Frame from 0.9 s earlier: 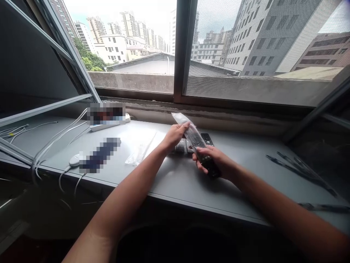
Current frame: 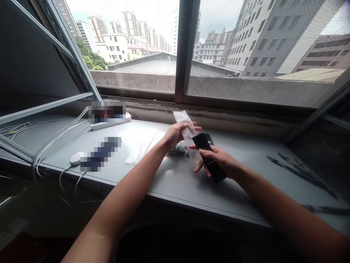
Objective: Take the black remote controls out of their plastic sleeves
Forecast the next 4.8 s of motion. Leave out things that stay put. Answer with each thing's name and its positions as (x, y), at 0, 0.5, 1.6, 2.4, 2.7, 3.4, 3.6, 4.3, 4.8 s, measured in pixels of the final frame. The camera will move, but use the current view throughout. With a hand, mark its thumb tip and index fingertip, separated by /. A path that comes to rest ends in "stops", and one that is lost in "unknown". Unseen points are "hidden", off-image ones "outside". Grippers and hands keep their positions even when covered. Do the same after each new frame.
black remote control: (209, 157) (205, 169) (205, 172) (205, 161) (212, 152) (210, 145) (207, 143) (207, 140) (213, 145)
clear plastic sleeve: (187, 133) (182, 140) (140, 142) (139, 146) stops
left hand: (189, 124)/(196, 124) (174, 120)/(181, 120) (149, 128)/(144, 119) (163, 129)/(156, 121) (178, 119)/(180, 118) (184, 132)/(187, 132) stops
right hand: (198, 150)/(188, 148) (194, 169)/(183, 166) (195, 172)/(183, 170) (199, 144)/(186, 156) (209, 140)/(196, 140) (206, 138)/(202, 137) (206, 138)/(204, 135) (207, 142)/(206, 136) (205, 145)/(210, 140)

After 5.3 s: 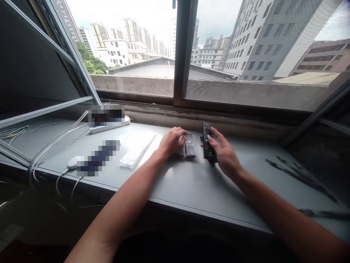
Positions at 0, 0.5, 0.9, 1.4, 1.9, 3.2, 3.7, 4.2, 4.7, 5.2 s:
black remote control: (209, 142) (205, 139) (202, 149) (200, 150) (198, 149) (196, 147) stops
clear plastic sleeve: (190, 145) (190, 145) (190, 145) (190, 145) (190, 145) (189, 147) (188, 146) (187, 145) (186, 139) (190, 146)
left hand: (184, 137)/(188, 137) (184, 137)/(188, 137) (184, 136)/(187, 136) (185, 136)/(188, 136) (185, 137)/(188, 137) (189, 142)/(191, 142) (186, 137)/(190, 138) (188, 135)/(191, 133) (187, 128)/(179, 121) (190, 129)/(188, 127)
right hand: (208, 139)/(209, 130) (198, 157)/(202, 132) (197, 158)/(196, 144) (196, 166)/(197, 145) (195, 162)/(195, 144) (193, 155)/(193, 158) (195, 153)/(195, 155) (198, 151)/(198, 154) (197, 152)/(199, 145) (194, 154)/(191, 155)

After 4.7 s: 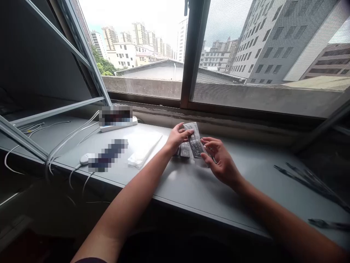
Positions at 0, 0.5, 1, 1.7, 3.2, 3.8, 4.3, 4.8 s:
black remote control: (195, 141) (201, 147) (202, 155) (204, 157) (209, 158) (219, 155) (212, 163) (209, 174)
clear plastic sleeve: (195, 141) (200, 147) (202, 155) (202, 154) (198, 135) (177, 126) (190, 130) (183, 143)
left hand: (194, 130)/(185, 123) (197, 131)/(195, 129) (195, 127)/(197, 133) (200, 130)/(201, 141) (201, 133)/(198, 147) (178, 120)/(183, 125) (194, 126)/(195, 133) (171, 121)/(178, 122)
right hand: (204, 154)/(206, 148) (201, 156)/(198, 157) (197, 160)/(196, 164) (199, 157)/(198, 161) (202, 154)/(197, 156) (210, 146)/(205, 144) (202, 158)/(194, 155) (199, 174)/(189, 170)

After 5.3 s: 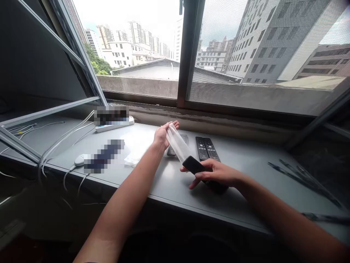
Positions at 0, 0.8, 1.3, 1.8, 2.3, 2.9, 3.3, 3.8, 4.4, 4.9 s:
black remote control: (205, 175) (205, 168) (206, 176) (205, 177) (206, 177) (213, 154) (212, 148) (211, 150) (210, 147) (208, 150)
clear plastic sleeve: (179, 145) (184, 134) (150, 139) (145, 148) (142, 150) stops
left hand: (169, 124)/(172, 120) (179, 126)/(178, 124) (158, 128)/(156, 121) (153, 131)/(148, 124) (155, 143)/(148, 127) (213, 139)/(213, 136) (188, 124)/(189, 130) (186, 131)/(183, 138) (184, 134)/(183, 136) (185, 137)/(184, 135)
right hand: (195, 179)/(183, 172) (195, 167)/(185, 163) (195, 178)/(185, 177) (195, 178)/(187, 181) (195, 179)/(188, 182) (208, 141)/(200, 146) (212, 141)/(202, 143) (209, 143)/(203, 144) (211, 141)/(202, 142) (208, 144)/(200, 145)

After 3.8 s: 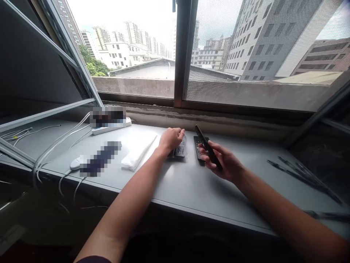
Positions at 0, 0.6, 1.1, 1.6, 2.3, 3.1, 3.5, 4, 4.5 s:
black remote control: (209, 149) (207, 146) (206, 149) (203, 153) (201, 145) (198, 157) (196, 145) (195, 146) (192, 149)
left hand: (183, 130)/(180, 138) (182, 134)/(180, 136) (183, 137)/(181, 134) stops
right hand: (207, 142)/(201, 144) (209, 141)/(200, 142) (205, 144)/(198, 145) (206, 142)/(199, 147) (200, 151)/(197, 144) (197, 155)/(192, 152) (197, 152)/(199, 137) (201, 152)/(197, 142) (201, 154)/(195, 143)

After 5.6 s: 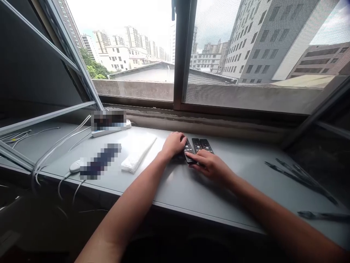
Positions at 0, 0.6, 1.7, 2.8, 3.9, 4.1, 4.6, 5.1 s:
black remote in plastic sleeve: (182, 152) (182, 152) (182, 152) (182, 152) (181, 147) (187, 145) (193, 150) (190, 151)
left hand: (186, 137)/(187, 139) (189, 142)/(189, 140) (189, 144)/(189, 140) (185, 141)/(184, 141) (186, 126)/(185, 128) (186, 124)/(186, 126) (189, 125)/(187, 126) (190, 126)/(187, 128)
right hand: (193, 166)/(185, 154) (193, 167)/(187, 157) (194, 164)/(189, 153) (190, 173)/(182, 168) (192, 168)/(186, 169) (198, 155)/(197, 161) (196, 155)/(196, 162) (197, 151)/(191, 156)

